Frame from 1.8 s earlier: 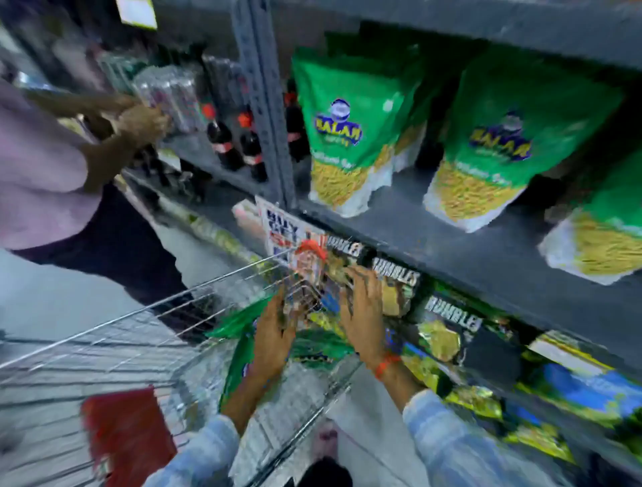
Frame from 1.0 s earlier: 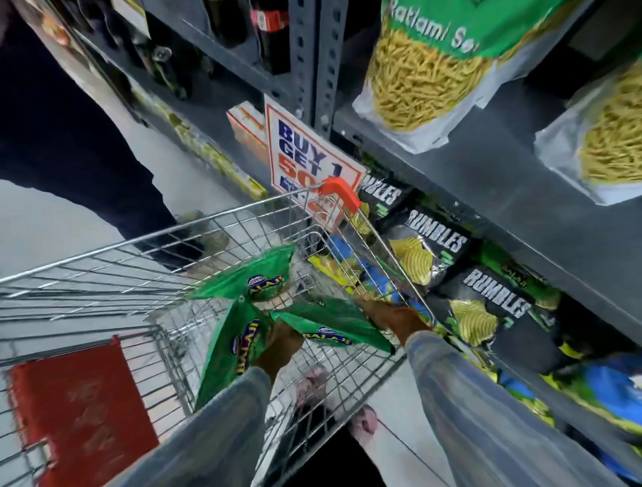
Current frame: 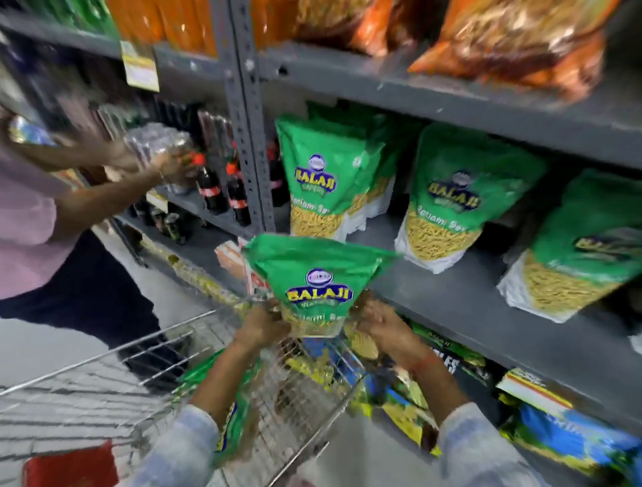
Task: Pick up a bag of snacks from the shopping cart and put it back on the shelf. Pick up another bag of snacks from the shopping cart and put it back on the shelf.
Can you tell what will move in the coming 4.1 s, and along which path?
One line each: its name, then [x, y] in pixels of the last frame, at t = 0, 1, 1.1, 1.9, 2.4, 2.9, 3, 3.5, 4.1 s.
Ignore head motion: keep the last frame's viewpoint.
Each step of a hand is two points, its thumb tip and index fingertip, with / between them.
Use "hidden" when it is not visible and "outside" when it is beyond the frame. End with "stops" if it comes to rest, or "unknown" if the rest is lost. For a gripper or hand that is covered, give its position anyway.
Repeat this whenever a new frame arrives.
green Balaji snack bag: [317, 285] [432, 225] stops
green Balaji snack bag: [231, 424] [231, 424] [231, 424] [224, 427] [220, 429] [289, 344] [322, 327] [536, 296] [581, 287]
left hand: [287, 328]/[285, 319] [309, 338]/[300, 316] [270, 360]/[256, 341] unknown
right hand: [361, 332]/[351, 315] [355, 322]/[360, 299] [318, 342]/[321, 320] unknown

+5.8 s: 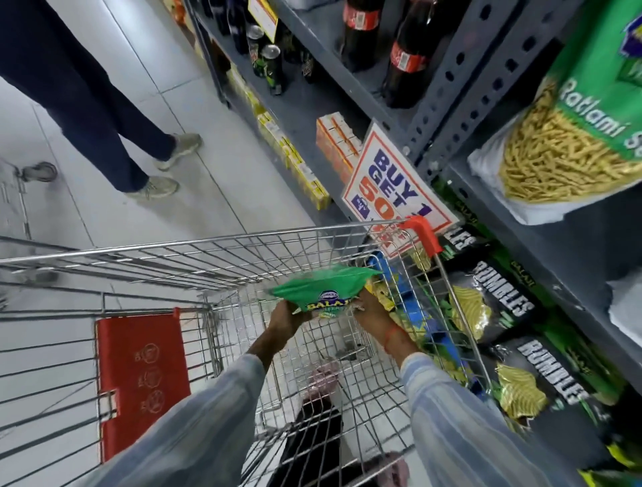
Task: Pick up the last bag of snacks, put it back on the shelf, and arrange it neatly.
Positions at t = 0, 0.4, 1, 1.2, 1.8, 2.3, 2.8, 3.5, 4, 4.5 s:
green Balaji snack bag: [325, 293] [384, 307] outside outside outside hidden hidden hidden hidden outside
left hand: [313, 319]/[307, 299] [358, 342]/[350, 326] outside outside outside unknown
right hand: [362, 317]/[351, 290] [422, 351]/[414, 311] outside outside outside unknown

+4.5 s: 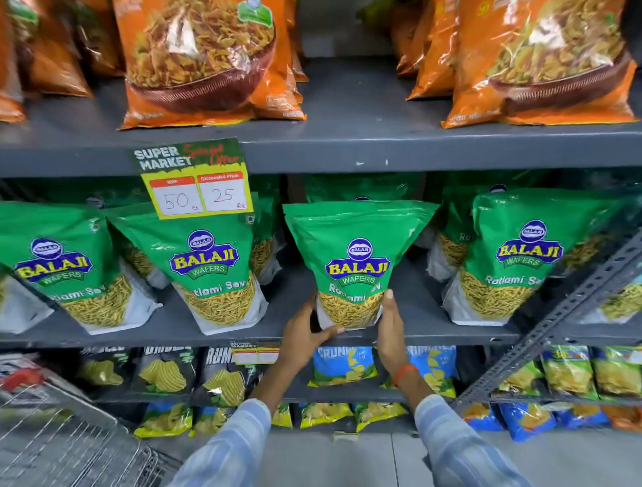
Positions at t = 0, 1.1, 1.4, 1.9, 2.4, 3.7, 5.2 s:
green Balaji snack bag: [65, 269] [65, 269] [65, 269] [65, 269] [65, 269] [104, 262] [120, 260]
green Balaji snack bag: [204, 265] [204, 265] [204, 265] [236, 263] [246, 262] [290, 268] [290, 268]
green Balaji snack bag: [356, 263] [369, 266] [369, 266] [369, 266] [369, 266] [369, 266] hidden
green Balaji snack bag: [15, 299] [15, 299] [15, 299] [15, 299] [15, 299] [15, 299] outside
left hand: [345, 327]/[324, 294] [346, 325]/[307, 279] [248, 314]/[181, 290] [218, 327]/[205, 305] [222, 321]/[212, 305] [96, 326]/[88, 302] outside
right hand: [385, 289]/[367, 283] [405, 303]/[403, 291] [304, 299]/[299, 289] [253, 290]/[267, 290] [251, 288]/[277, 286] [88, 307]/[121, 289] outside/[26, 286]

